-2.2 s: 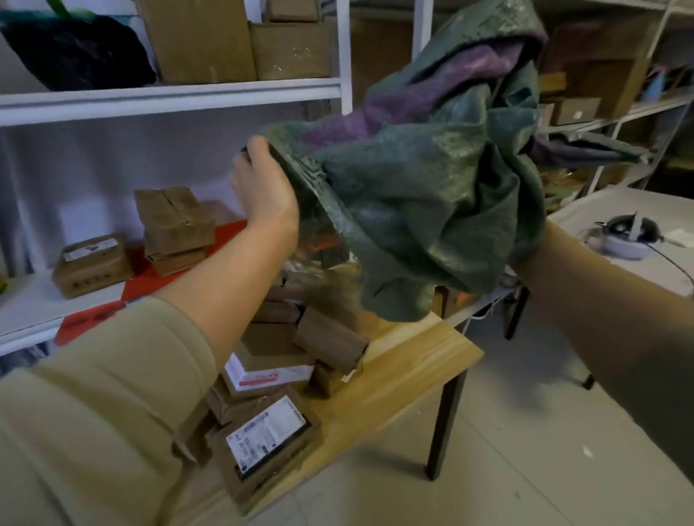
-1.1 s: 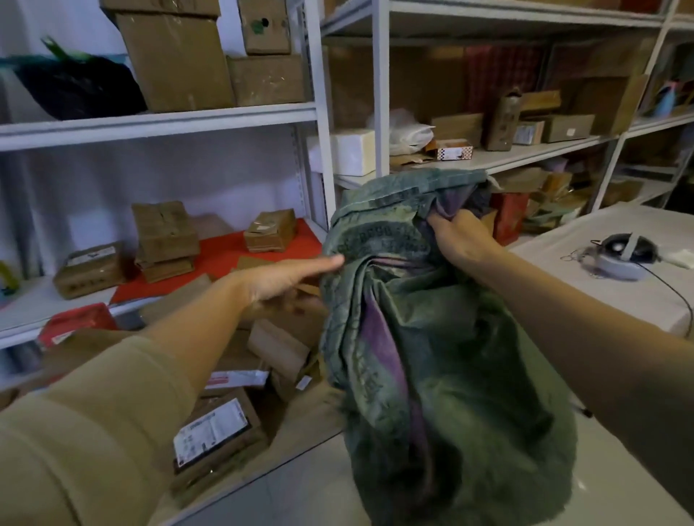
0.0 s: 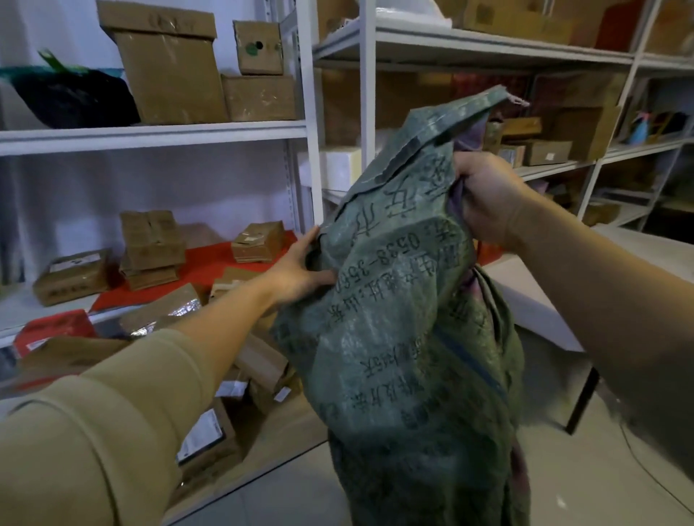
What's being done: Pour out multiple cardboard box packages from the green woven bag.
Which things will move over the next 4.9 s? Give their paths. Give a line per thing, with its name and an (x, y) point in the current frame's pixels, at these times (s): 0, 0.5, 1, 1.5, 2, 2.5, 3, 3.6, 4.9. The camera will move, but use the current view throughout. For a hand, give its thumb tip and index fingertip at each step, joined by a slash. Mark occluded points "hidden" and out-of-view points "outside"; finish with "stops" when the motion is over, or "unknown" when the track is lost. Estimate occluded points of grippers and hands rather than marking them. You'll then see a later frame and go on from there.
green woven bag: (407, 325) (347, 352) (288, 364) (260, 319) (215, 326) (174, 330) (144, 331) (145, 321) (153, 388)
left hand: (346, 274)/(329, 227) (230, 235)/(232, 236) (161, 227)/(162, 232) (70, 122)/(72, 128) (35, 95)/(36, 100) (10, 92)/(19, 97) outside outside outside
right hand: (430, 182)/(406, 167) (428, 208)/(429, 212) (378, 213)/(382, 236) (336, 293)/(334, 278) (305, 348)/(301, 348) (257, 289)/(254, 279) (234, 249)/(229, 254) (232, 225)/(238, 234) (241, 299)/(271, 292)

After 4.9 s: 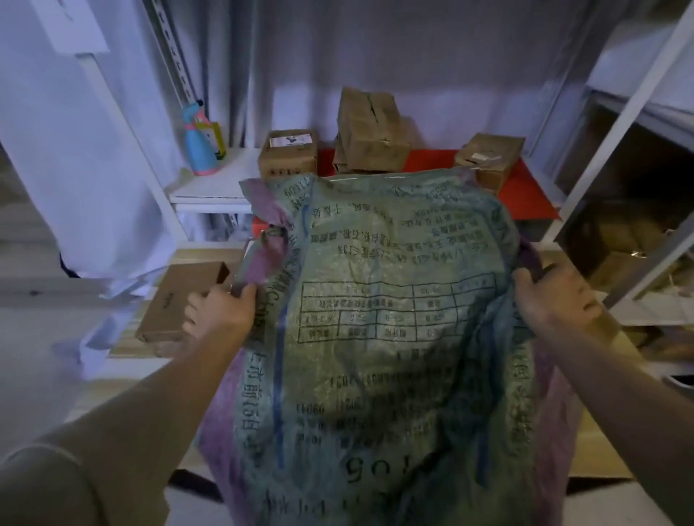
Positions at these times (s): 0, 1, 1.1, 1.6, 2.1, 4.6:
green woven bag: (390, 347) (471, 317) (506, 302) (623, 264) outside outside
left hand: (249, 286)/(224, 295) (39, 3)/(91, 30) outside outside unknown
right hand: (520, 271)/(564, 272) outside outside unknown

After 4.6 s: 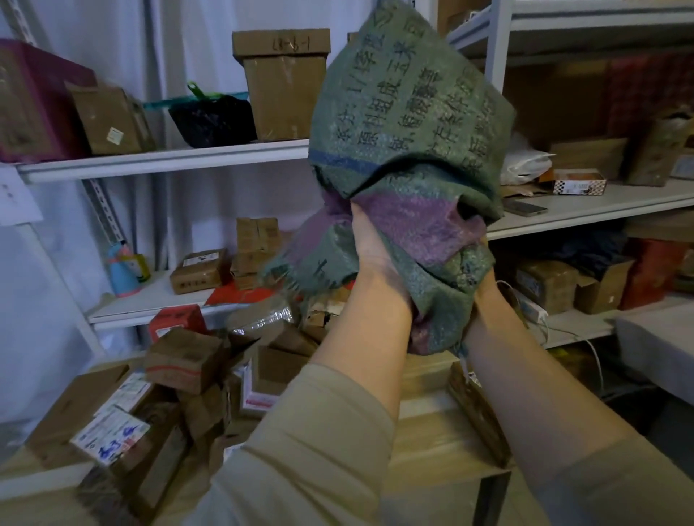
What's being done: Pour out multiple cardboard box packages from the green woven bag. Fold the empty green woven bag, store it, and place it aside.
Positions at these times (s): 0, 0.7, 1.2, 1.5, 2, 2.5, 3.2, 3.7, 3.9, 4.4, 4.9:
green woven bag: (401, 190) (394, 226) (364, 244) (343, 248) (407, 252) (416, 285) (413, 315) (417, 308) (418, 303) (415, 310) (415, 310)
left hand: (362, 198)/(398, 193) (332, 206)/(291, 195) (328, 226)/(350, 240) (332, 237)/(328, 238) (390, 237)/(384, 265) (407, 305)/(400, 282) (419, 339)/(413, 320) (428, 327)/(417, 313) (430, 323)/(419, 309) (445, 364)/(437, 356) (437, 383)/(415, 362)
right hand: (467, 238)/(430, 234) (413, 220)/(415, 214) (395, 245)/(390, 243) (395, 244)/(409, 252) (417, 247)/(423, 250) (419, 286)/(432, 285) (433, 320)/(434, 303) (439, 308)/(443, 295) (444, 303)/(450, 292) (488, 351)/(503, 345) (464, 386)/(478, 366)

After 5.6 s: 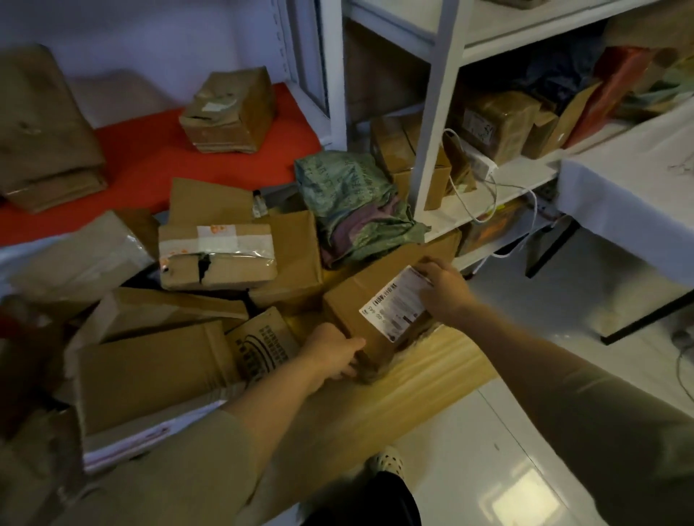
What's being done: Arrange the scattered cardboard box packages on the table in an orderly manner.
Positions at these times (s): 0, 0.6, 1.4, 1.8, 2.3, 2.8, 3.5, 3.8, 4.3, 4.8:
wide flat cardboard box with long label: (390, 304) (413, 305) (413, 305) (413, 305) (413, 305) (413, 305) (413, 305) (413, 305) (413, 305) hidden
cardboard box with red stripe: hidden outside outside outside (43, 289) (243, 315) (291, 336) (290, 332) (282, 280) (331, 286)
cardboard box with yellow-marked label: (157, 312) (157, 312) (180, 296) (147, 290) (182, 256) (316, 260) (382, 284) stops
torn taped cardboard box: (217, 256) (217, 256) (237, 238) stops
left hand: (363, 340)/(361, 344) (149, 345)/(52, 299) outside outside outside (194, 284)/(179, 309) (266, 295)/(238, 321) (253, 293)/(236, 322) (125, 367)/(128, 371) outside
right hand: (425, 292)/(418, 268) (156, 310)/(128, 215) (156, 301)/(127, 266) (117, 290)/(97, 260) (167, 262)/(161, 213) (334, 259)/(351, 229) (393, 356)/(387, 306) (305, 350)/(320, 289) (234, 355)/(275, 276) (157, 379)/(172, 304)

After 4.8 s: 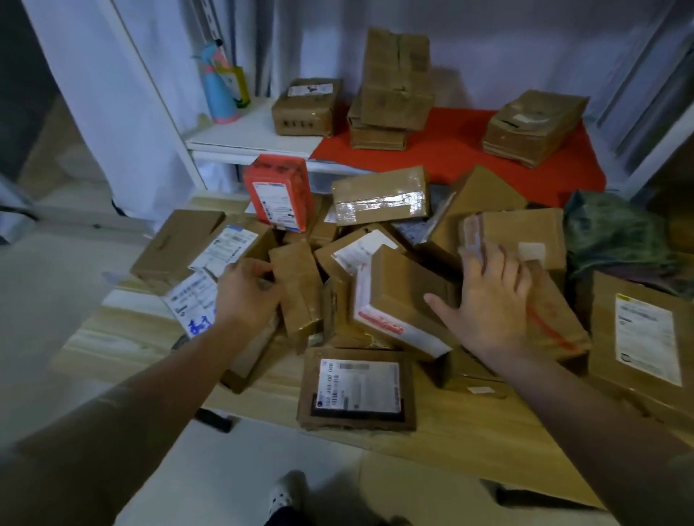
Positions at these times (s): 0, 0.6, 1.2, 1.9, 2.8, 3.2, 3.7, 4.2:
small box with blue handwriting on label: (201, 304) (213, 300) (266, 282) hidden (319, 253) stops
brown box with logo and red-cornered label: (176, 249) (176, 249) (176, 249) (184, 242) (189, 249) (179, 243) (177, 231) (192, 251)
left hand: (286, 283)/(280, 273) (191, 278)/(194, 288) (185, 276)/(172, 293) (163, 255)/(125, 256) (147, 249)/(154, 259) (141, 241)/(145, 257) (132, 201)/(147, 209) (149, 249)/(139, 249)
right hand: (428, 298)/(468, 252) (163, 329)/(216, 260) (233, 294)/(277, 250) (263, 236)/(286, 208) (136, 224)/(203, 224) (132, 222)/(201, 215) (192, 220)/(198, 226) (179, 218)/(199, 230)

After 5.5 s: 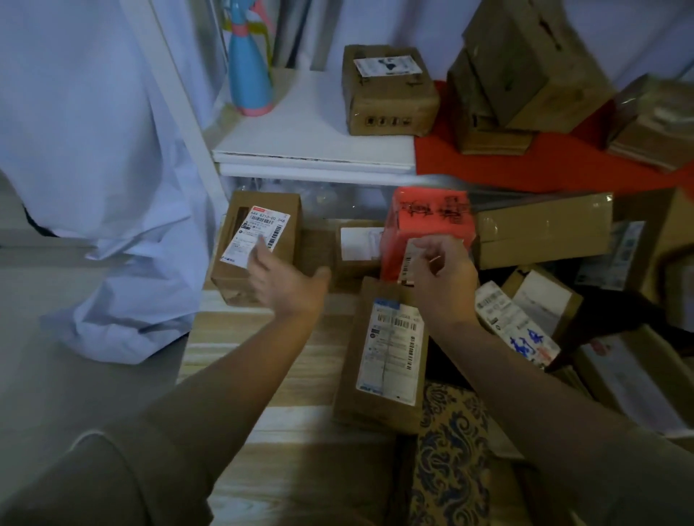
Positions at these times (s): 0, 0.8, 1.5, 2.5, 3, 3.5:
red box with white label: (428, 230) (399, 202) (250, 371) (222, 357) (224, 322) hidden
cardboard box with blue-cornered label: (387, 355) (387, 355) (372, 352) (296, 363) (316, 368) (316, 368)
small cardboard box with white label: (360, 249) (360, 249) (360, 249) (360, 249) (377, 250) (372, 248)
left hand: (325, 269)/(259, 239) (405, 213)/(358, 167) (223, 351)/(235, 358) (245, 333)/(229, 327) (377, 287)/(357, 213) (387, 271)/(370, 217)
right hand: (420, 254)/(415, 245) (447, 254)/(464, 220) (378, 322)/(410, 284) (317, 336)/(323, 313) (401, 282)/(401, 266) (418, 258)/(411, 248)

